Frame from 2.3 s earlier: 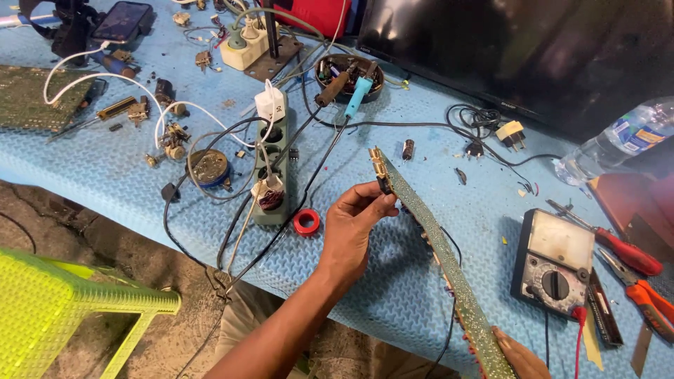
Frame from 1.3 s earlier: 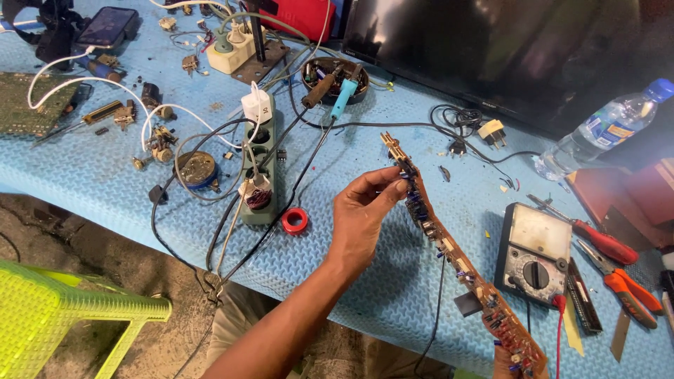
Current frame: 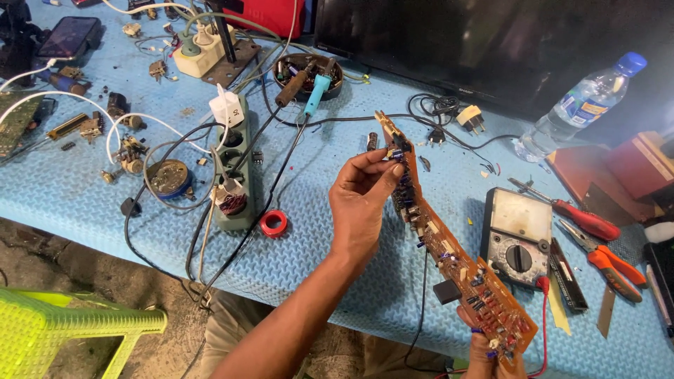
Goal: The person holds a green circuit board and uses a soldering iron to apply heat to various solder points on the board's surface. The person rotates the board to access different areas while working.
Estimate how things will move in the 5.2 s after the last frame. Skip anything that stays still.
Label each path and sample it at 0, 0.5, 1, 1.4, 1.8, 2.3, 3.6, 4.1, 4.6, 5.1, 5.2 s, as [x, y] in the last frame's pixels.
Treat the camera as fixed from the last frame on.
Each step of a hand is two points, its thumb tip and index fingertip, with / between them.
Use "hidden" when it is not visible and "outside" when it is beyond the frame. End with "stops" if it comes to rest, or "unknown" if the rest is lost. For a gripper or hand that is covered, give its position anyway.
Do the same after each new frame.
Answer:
green circuit board: [455, 261] [400, 262] [379, 266] [375, 255] [373, 241] [371, 239] [368, 240] [375, 240] stops
blue-handled soldering iron: [321, 84] [321, 84] [321, 84] [321, 84] [321, 84] [316, 93] [660, 143] [480, 251] [498, 241] [485, 237] [483, 240]
left hand: [398, 170]/[385, 154] [367, 163]/[373, 159] [381, 171]/[386, 165] [383, 180]/[397, 156] [372, 175]/[378, 167] [366, 178]/[368, 169] [363, 174]/[365, 167] [383, 180]/[383, 173] [393, 180]/[399, 173] [381, 178]/[384, 172] [381, 178]/[383, 172]
right hand: [492, 311]/[496, 299] [421, 343]/[419, 324] [357, 354]/[360, 343] [347, 336]/[348, 326] [342, 106]/[337, 92] [319, 93]/[307, 101] [645, 213]/outside [480, 277]/[493, 269] [502, 275]/[510, 258] [476, 262]/[492, 256] [473, 264]/[490, 258]

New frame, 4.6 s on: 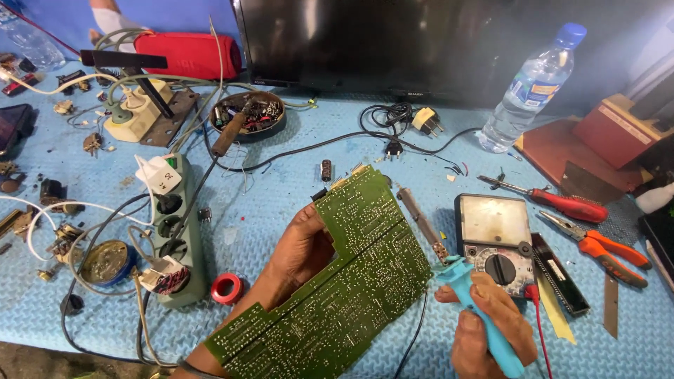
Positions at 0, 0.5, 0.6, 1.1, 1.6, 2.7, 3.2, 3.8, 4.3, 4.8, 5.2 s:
blue-handled soldering iron: [457, 276] [446, 270] [444, 274] [437, 281] [435, 282] [422, 278] [410, 277] [405, 276] stops
left hand: [341, 217]/[345, 208] [331, 215]/[333, 208] [332, 215]/[332, 207] [332, 217]/[331, 208] [331, 219]/[328, 214] [330, 227]/[325, 235] [333, 215]/[327, 229] [334, 216]/[325, 232] [334, 218]/[323, 227] [336, 218]/[324, 229] [335, 210]/[342, 208]
right hand: [470, 317]/[475, 294] [442, 300]/[457, 293] [440, 303]/[455, 296] [450, 303]/[454, 285] [442, 313]/[455, 300] [425, 311]/[438, 291] [421, 312]/[431, 287] [414, 306]/[423, 283] stops

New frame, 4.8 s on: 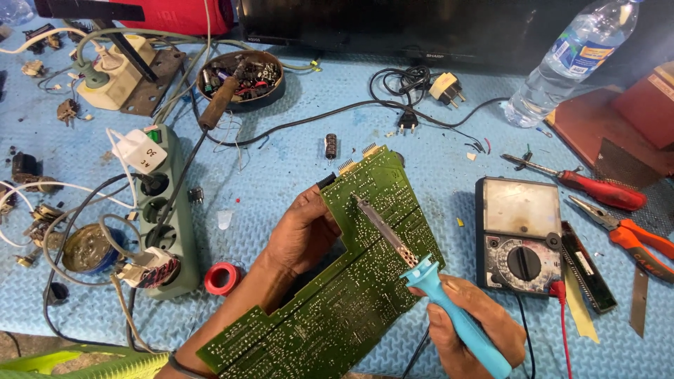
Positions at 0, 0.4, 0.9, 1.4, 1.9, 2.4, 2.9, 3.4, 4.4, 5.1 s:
left hand: [344, 206]/[330, 219] [342, 196]/[350, 193] [342, 196]/[341, 201] [338, 192]/[348, 192] [339, 204]/[339, 205] [340, 204]/[328, 207] [342, 200]/[322, 215] [340, 204]/[349, 196] [339, 199]/[348, 189] [340, 204]/[336, 202]

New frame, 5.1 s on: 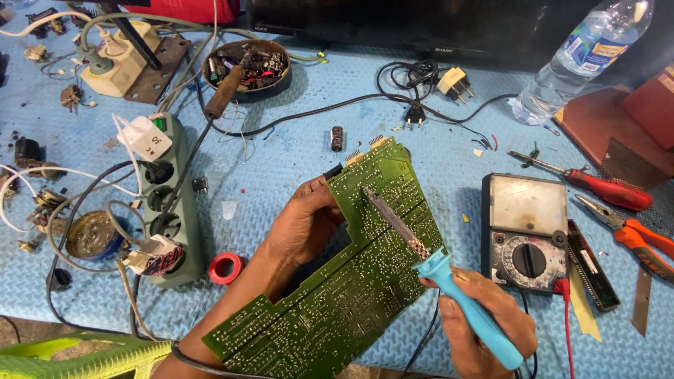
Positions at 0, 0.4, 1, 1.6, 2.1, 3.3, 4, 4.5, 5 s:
left hand: [346, 196]/[342, 195] [345, 197]/[335, 199] [351, 194]/[351, 186] [347, 188]/[342, 184] [348, 196]/[331, 207] [350, 197]/[347, 198] [349, 193]/[356, 187] [347, 199]/[352, 193] [348, 196]/[347, 196]

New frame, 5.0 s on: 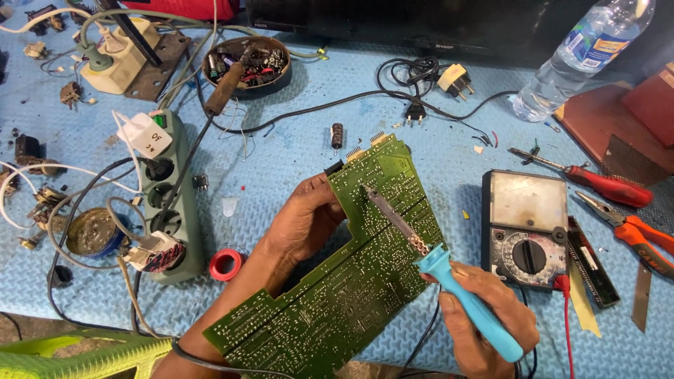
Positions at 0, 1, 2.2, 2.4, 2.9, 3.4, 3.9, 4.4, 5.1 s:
blue-handled soldering iron: [436, 263] [433, 262] [434, 261] [433, 261] [431, 260] [438, 259] [460, 246] [454, 240] [443, 265]
left hand: [348, 193]/[348, 193] [346, 183]/[349, 178] [347, 182]/[350, 176] [347, 182]/[353, 174] [347, 181]/[350, 174] [348, 182]/[348, 183] [347, 179]/[351, 176] [348, 181]/[352, 174] [353, 185]/[360, 177]
right hand: [443, 294]/[454, 275] [439, 294]/[452, 273] [440, 295]/[451, 273] [438, 295]/[451, 275] [438, 294]/[451, 275] [438, 294]/[455, 282] [459, 279]/[473, 266] [453, 274]/[469, 263] [449, 301]/[460, 286]

